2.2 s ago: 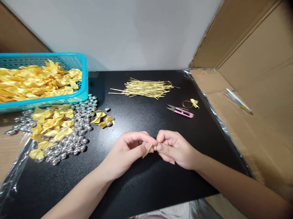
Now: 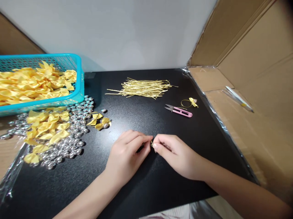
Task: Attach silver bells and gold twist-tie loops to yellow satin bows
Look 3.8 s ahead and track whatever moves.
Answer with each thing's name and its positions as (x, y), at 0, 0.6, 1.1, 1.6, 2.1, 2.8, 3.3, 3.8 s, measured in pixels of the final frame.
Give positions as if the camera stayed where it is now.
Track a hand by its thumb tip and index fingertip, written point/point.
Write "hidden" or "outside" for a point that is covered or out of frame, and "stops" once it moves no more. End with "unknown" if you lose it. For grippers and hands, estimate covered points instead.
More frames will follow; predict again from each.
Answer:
yellow satin bow with silver bell and thread: (153, 146) (156, 146) (159, 145) (158, 138) (159, 141) hidden hidden (154, 143)
gold twist tie: (152, 144) (148, 135) (154, 141) (156, 139) (155, 144) stops
left hand: (149, 141)/(154, 142) (149, 142)/(154, 140) (151, 143)/(157, 143) (151, 143)/(154, 144) (152, 145)/(153, 146) (148, 143)/(153, 144) (150, 146)/(155, 141) (153, 146)/(155, 142)
right hand: (154, 144)/(162, 154) (150, 142)/(161, 136) (156, 137)/(158, 139) (153, 143)/(171, 155) (157, 147)/(175, 161) (157, 141)/(153, 146) (156, 138)/(152, 144) (153, 138)/(153, 146)

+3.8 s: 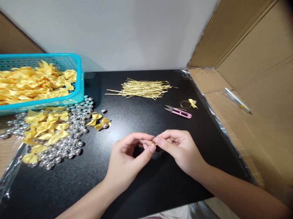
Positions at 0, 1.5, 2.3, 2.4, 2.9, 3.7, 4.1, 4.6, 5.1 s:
yellow satin bow with silver bell and thread: (154, 144) (163, 153) (162, 150) (162, 150) (162, 150) (161, 154) (161, 154) (157, 150) (156, 150)
gold twist tie: (153, 144) (158, 152) (158, 153) (158, 153) (159, 152) (157, 151) (156, 150) (152, 147) (151, 146)
left hand: (153, 147)/(155, 143) (154, 150)/(159, 147) (154, 149)/(156, 145) (154, 149)/(156, 146) (152, 148)/(158, 148) (153, 149)/(156, 147) (152, 148)/(157, 147) (148, 146)/(151, 149) (148, 141)/(148, 143)
right hand: (153, 139)/(153, 147) (156, 137)/(157, 146) (157, 136)/(161, 146) (157, 136)/(160, 146) (157, 137)/(158, 145) (156, 137)/(160, 147) (156, 137)/(162, 147) (152, 139)/(152, 144) (154, 141)/(153, 142)

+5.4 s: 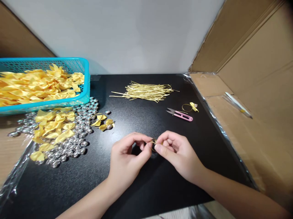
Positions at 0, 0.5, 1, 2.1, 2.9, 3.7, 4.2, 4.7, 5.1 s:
yellow satin bow with silver bell and thread: (159, 153) (160, 156) (162, 160) (141, 133) (136, 127) (138, 138) (145, 137) stops
gold twist tie: (154, 142) (157, 150) (156, 150) (133, 135) (130, 124) (137, 128) (141, 128) (142, 131) (142, 132)
left hand: (149, 145)/(152, 143) (156, 149)/(160, 149) (149, 143)/(154, 142) (134, 125)/(131, 122) (130, 117)/(131, 113) (136, 129)/(134, 129) (139, 132)/(139, 126) (142, 136)/(140, 129) (142, 136)/(139, 134)
right hand: (153, 146)/(157, 150) (157, 154)/(170, 165) (163, 164)/(175, 174) (170, 121)/(164, 126) (134, 143)/(133, 143) (140, 129)/(136, 126) (141, 129)/(143, 127) (144, 132)/(144, 129) (143, 134)/(145, 130)

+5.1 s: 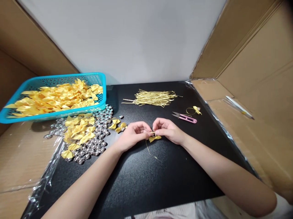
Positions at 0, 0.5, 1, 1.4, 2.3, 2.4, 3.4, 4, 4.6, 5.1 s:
yellow satin bow with silver bell and thread: (155, 138) (156, 139) (153, 137) (155, 131) (153, 132) (153, 131) (153, 130) (153, 134) (155, 134) (155, 137)
gold twist tie: (153, 132) (152, 132) (149, 127) (155, 124) (161, 122) (163, 124) (181, 137) (172, 125) (166, 116) (170, 129)
left hand: (153, 136)/(150, 134) (150, 132)/(152, 133) (150, 128)/(149, 127) (150, 130)/(147, 118) (159, 139)/(154, 129) (157, 135)/(153, 132) (155, 133)/(152, 128) (156, 136)/(156, 130) (154, 136)/(157, 132) (160, 140)/(161, 133)
right hand: (154, 134)/(155, 131) (151, 134)/(155, 129) (151, 134)/(152, 127) (153, 124)/(154, 127) (155, 126)/(153, 128) (154, 128)/(152, 128) (177, 108)/(171, 111) (157, 132)/(159, 130) (168, 118)/(166, 121) (178, 116)/(184, 118)

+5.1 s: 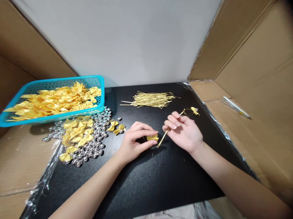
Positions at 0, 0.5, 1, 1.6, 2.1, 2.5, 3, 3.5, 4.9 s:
gold twist tie: (168, 131) (163, 135) (156, 141) (154, 140) (153, 137) stops
left hand: (157, 142)/(158, 135) (160, 145)/(162, 145) (153, 139)/(148, 150) (152, 136)/(150, 147) (147, 133)/(146, 144) (151, 136)/(150, 144) (150, 135)/(149, 144) (149, 134)/(150, 141) (151, 133)/(148, 141)
right hand: (175, 117)/(181, 120) (170, 120)/(174, 124) (163, 136)/(165, 144) (157, 136)/(161, 143) (155, 136)/(159, 141) (156, 136)/(158, 142) (155, 137)/(158, 143) (155, 137)/(158, 143) (153, 136)/(153, 140)

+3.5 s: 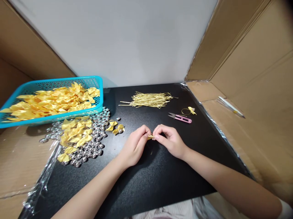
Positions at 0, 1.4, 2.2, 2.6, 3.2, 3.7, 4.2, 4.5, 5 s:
yellow satin bow with silver bell and thread: (151, 137) (151, 137) hidden hidden (152, 138) (146, 137) (150, 137) (147, 135) (151, 146)
gold twist tie: (151, 136) (151, 135) hidden hidden (151, 136) (134, 119) (138, 120) (139, 119) (150, 125)
left hand: (148, 133)/(149, 140) (149, 132)/(147, 140) (150, 133)/(148, 141) (152, 136)/(149, 142) (150, 136)/(151, 140) (130, 118)/(132, 124) (135, 120)/(137, 124) (136, 122)/(139, 123) (148, 128)/(149, 130)
right hand: (154, 135)/(157, 141) (152, 135)/(152, 139) (152, 135)/(152, 139) (153, 136)/(155, 139) (153, 134)/(155, 139) (144, 146)/(146, 145) (151, 150)/(151, 145) (150, 136)/(152, 137) (167, 155)/(169, 157)

